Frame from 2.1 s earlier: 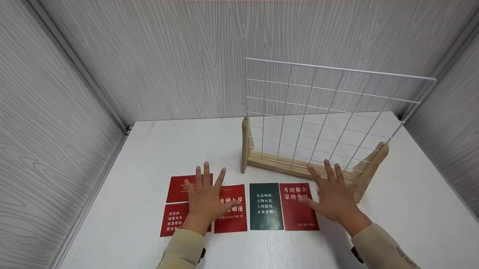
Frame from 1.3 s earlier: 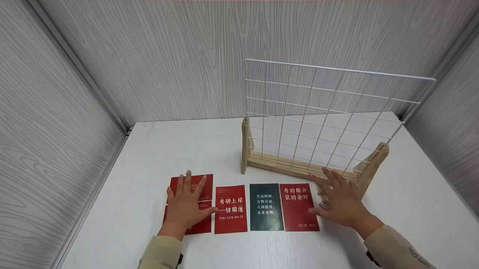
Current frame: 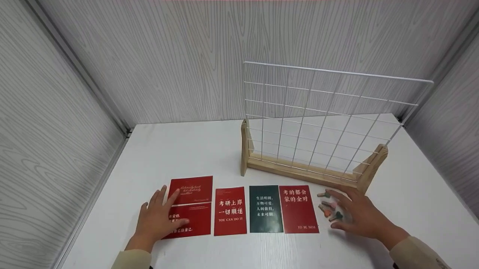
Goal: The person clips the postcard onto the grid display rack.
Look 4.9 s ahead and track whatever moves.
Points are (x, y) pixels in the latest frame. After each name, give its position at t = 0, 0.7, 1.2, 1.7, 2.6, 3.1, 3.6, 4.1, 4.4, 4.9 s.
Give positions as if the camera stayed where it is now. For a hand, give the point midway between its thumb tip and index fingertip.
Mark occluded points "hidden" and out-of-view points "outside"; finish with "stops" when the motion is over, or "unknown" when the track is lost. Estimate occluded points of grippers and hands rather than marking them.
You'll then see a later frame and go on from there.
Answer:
red postcard with four lines of Chinese text: (187, 220) (187, 220) (187, 220) (187, 220) (186, 222) (185, 224) (186, 224) (193, 219) (200, 210) (216, 198)
wooden clip with white heart: hidden (344, 207) (344, 207) (344, 207) (345, 207) (345, 207) (345, 203) (344, 199) (342, 195) (340, 186)
left hand: (181, 202) (176, 208) (173, 211) (170, 212) (168, 213) (169, 212) (166, 212) (170, 204) (177, 195) (193, 182)
right hand: (325, 204) (334, 210) (338, 207) (338, 204) (339, 204) (339, 204) (342, 202) (340, 198) (340, 193) (337, 185)

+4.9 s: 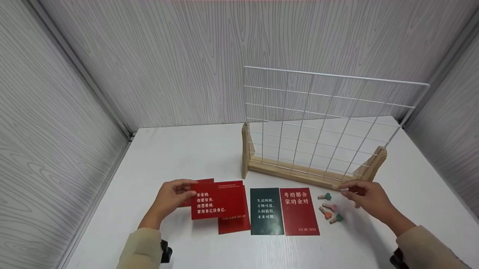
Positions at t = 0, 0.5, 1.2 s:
red postcard with four lines of Chinese text: (218, 200) (231, 188) (253, 173)
wooden clip with white heart: (340, 188) (338, 180) (335, 165)
left hand: (194, 185) (208, 173) (228, 155)
right hand: (338, 187) (336, 174) (335, 160)

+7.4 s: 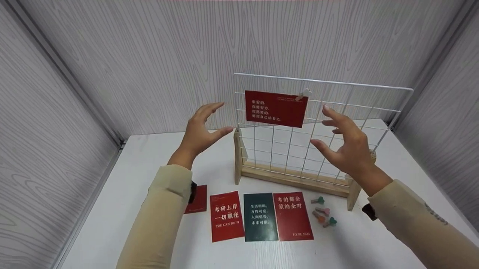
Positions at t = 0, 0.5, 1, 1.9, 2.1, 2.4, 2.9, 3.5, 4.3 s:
red postcard with cursive English text: (196, 200) (196, 200) (196, 200) (196, 200) (196, 200) (196, 200) (196, 200) (196, 200) (183, 202)
right hand: (315, 122) (323, 141) (327, 160) (329, 193) (329, 199) (329, 205) (325, 212) (324, 215) (324, 217)

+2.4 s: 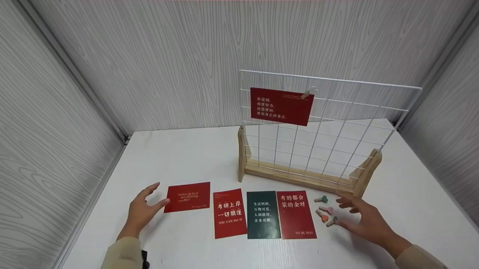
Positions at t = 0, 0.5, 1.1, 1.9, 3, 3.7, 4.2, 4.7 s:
wooden clip with green heart: (333, 221) (333, 221) (333, 221) (333, 221) (336, 221) (335, 214) (335, 200) (333, 190)
left hand: (161, 188) (161, 193) (164, 193) (164, 197) (167, 198) (161, 197) (157, 191) (164, 184)
right hand: (333, 204) (329, 211) (327, 214) (327, 216) (330, 219) (331, 210) (328, 198) (329, 186)

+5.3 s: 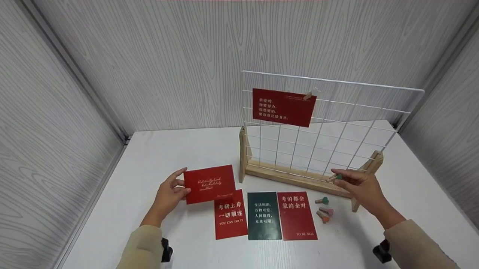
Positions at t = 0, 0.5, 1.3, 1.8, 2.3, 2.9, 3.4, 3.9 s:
red postcard with cursive English text: (210, 185) (230, 180) (256, 173) (275, 166) (295, 161) (316, 153) (328, 143) (339, 137)
wooden clip with green heart: (335, 178) (333, 174) (335, 161) (336, 153) (340, 144) (347, 134) (356, 126) (369, 117)
left hand: (186, 175) (205, 169) (231, 160) (248, 153) (267, 146) (286, 137) (299, 128) (308, 121)
right hand: (330, 174) (330, 170) (334, 158) (338, 149) (341, 139) (349, 130) (359, 122) (372, 112)

